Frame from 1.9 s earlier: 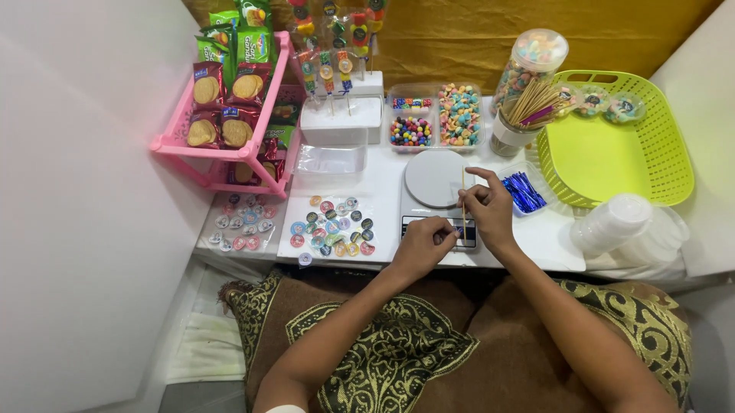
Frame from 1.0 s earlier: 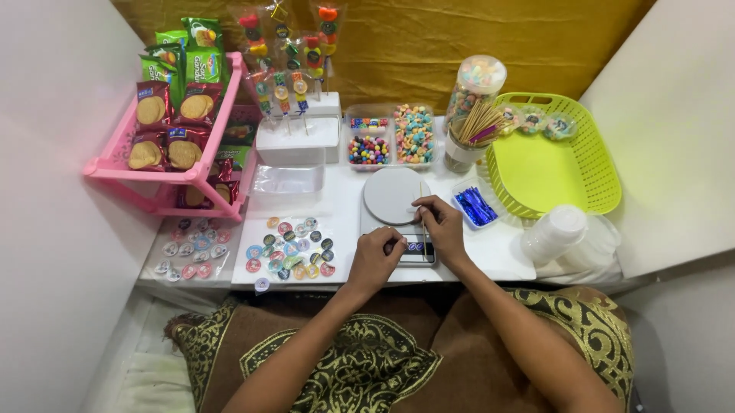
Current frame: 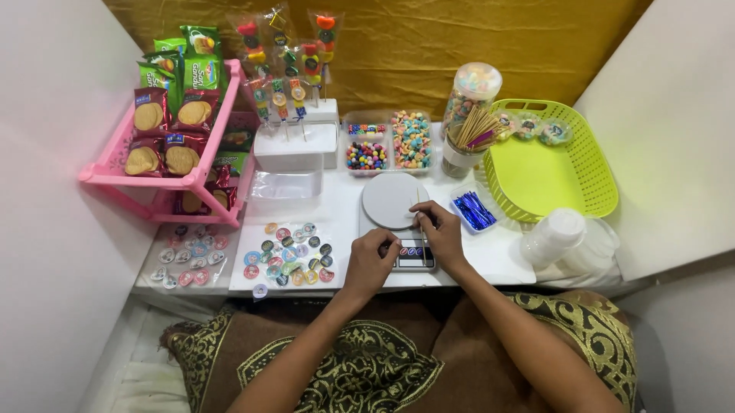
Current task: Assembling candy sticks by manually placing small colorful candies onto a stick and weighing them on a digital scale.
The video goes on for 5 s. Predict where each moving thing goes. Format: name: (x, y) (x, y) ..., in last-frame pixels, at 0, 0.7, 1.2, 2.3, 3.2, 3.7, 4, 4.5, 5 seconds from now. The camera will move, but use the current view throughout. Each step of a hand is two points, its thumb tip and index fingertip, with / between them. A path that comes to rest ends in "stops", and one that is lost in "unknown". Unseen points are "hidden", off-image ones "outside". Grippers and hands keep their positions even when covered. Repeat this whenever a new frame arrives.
left hand: (398, 241)/(398, 245) (388, 231)/(389, 230) (384, 231)/(386, 229) (384, 230)/(385, 228) (366, 134)/(375, 129) (366, 127)/(370, 132) (363, 131)/(366, 133) (366, 125)/(367, 122) (385, 146)/(394, 145)

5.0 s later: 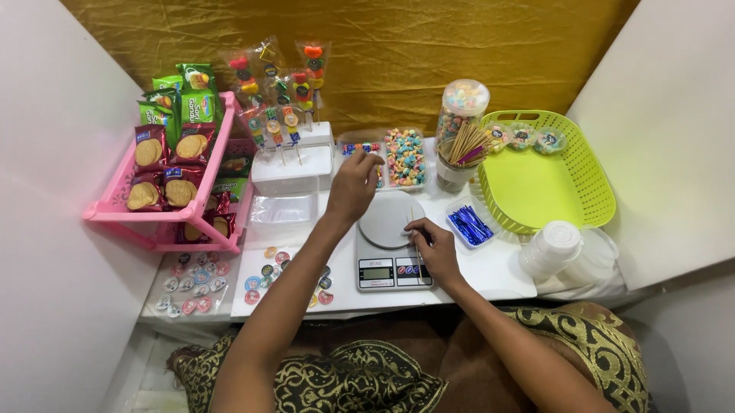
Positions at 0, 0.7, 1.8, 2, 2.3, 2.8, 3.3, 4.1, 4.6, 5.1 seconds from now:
thin wooden skewer: (415, 239) (415, 240) (401, 242) stops
left hand: (375, 167)/(383, 165) (376, 229)/(385, 226) (375, 227)/(377, 215) (379, 230)/(378, 216) (378, 231)/(377, 216) (376, 229)/(378, 213) (376, 230)/(378, 217) (381, 234)/(384, 218) stops
right hand: (414, 231)/(404, 229) (414, 233)/(404, 231) (402, 250)/(390, 236) stops

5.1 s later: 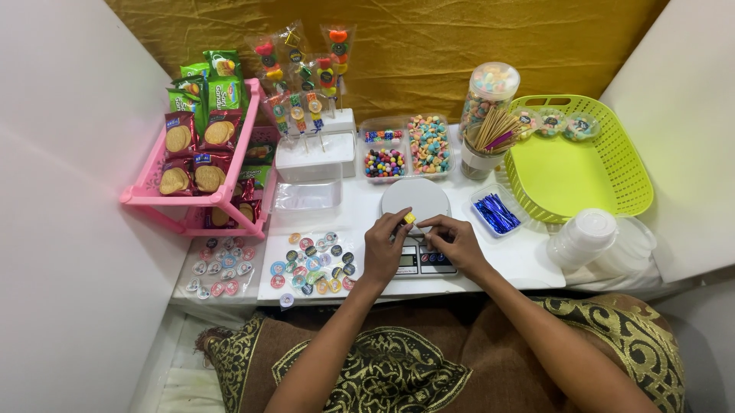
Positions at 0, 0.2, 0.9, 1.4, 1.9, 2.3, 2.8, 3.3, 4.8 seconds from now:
left hand: (409, 223)/(410, 207) (407, 222)/(408, 208) (412, 226)/(413, 208) (415, 229)/(415, 210) (410, 225)/(407, 207) (414, 228)/(413, 209) (418, 229)/(418, 210) (419, 230)/(418, 217) (403, 177)/(403, 169)

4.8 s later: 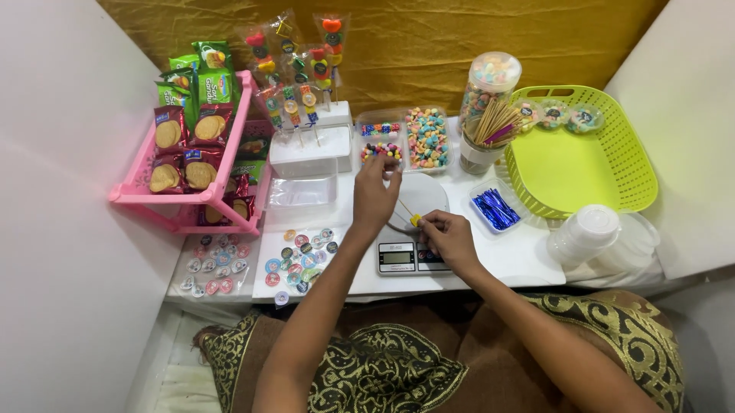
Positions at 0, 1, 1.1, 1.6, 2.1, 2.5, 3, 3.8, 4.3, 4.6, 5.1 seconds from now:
orange cube candy: hidden hidden hidden (397, 180) (396, 197) (397, 199) (402, 203) (413, 211) stops
left hand: (398, 171)/(398, 163) (368, 130)/(374, 131) (370, 127)/(377, 126) (396, 181)/(402, 170) (394, 201)/(397, 188) (397, 204)/(397, 189) (404, 209)/(401, 193) (411, 213)/(413, 200) (404, 212)/(405, 191) (404, 213)/(400, 197) (392, 205)/(384, 193)

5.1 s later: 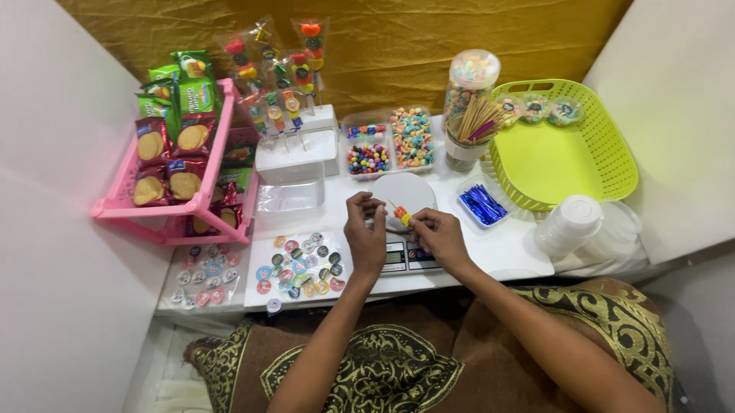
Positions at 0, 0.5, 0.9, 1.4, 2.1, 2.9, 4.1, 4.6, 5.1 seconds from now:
blue cube candy: hidden hidden hidden hidden (379, 123) (383, 199) (394, 207) stops
left hand: (378, 207)/(369, 196) (373, 132)/(379, 124) (361, 131)/(369, 131) (365, 127)/(371, 128) (373, 121)/(383, 116) (378, 194)/(390, 186) (394, 205)/(402, 192) (395, 204)/(402, 193) (400, 207)/(403, 193)

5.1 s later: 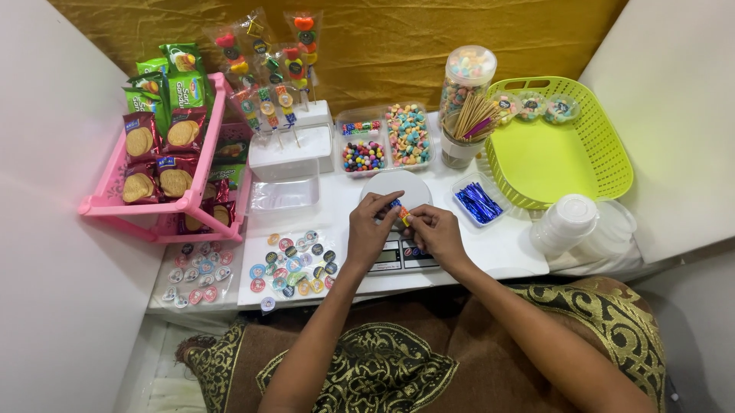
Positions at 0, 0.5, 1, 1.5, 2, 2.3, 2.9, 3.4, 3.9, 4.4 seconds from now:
left hand: (397, 206)/(401, 191) (399, 209)/(401, 190) (403, 211)/(404, 191) (395, 206)/(397, 185) (379, 181)/(369, 166) (374, 134)/(379, 129) (376, 128)/(374, 130) (372, 121)/(369, 124) (384, 172)/(388, 182) (388, 178)/(394, 192)

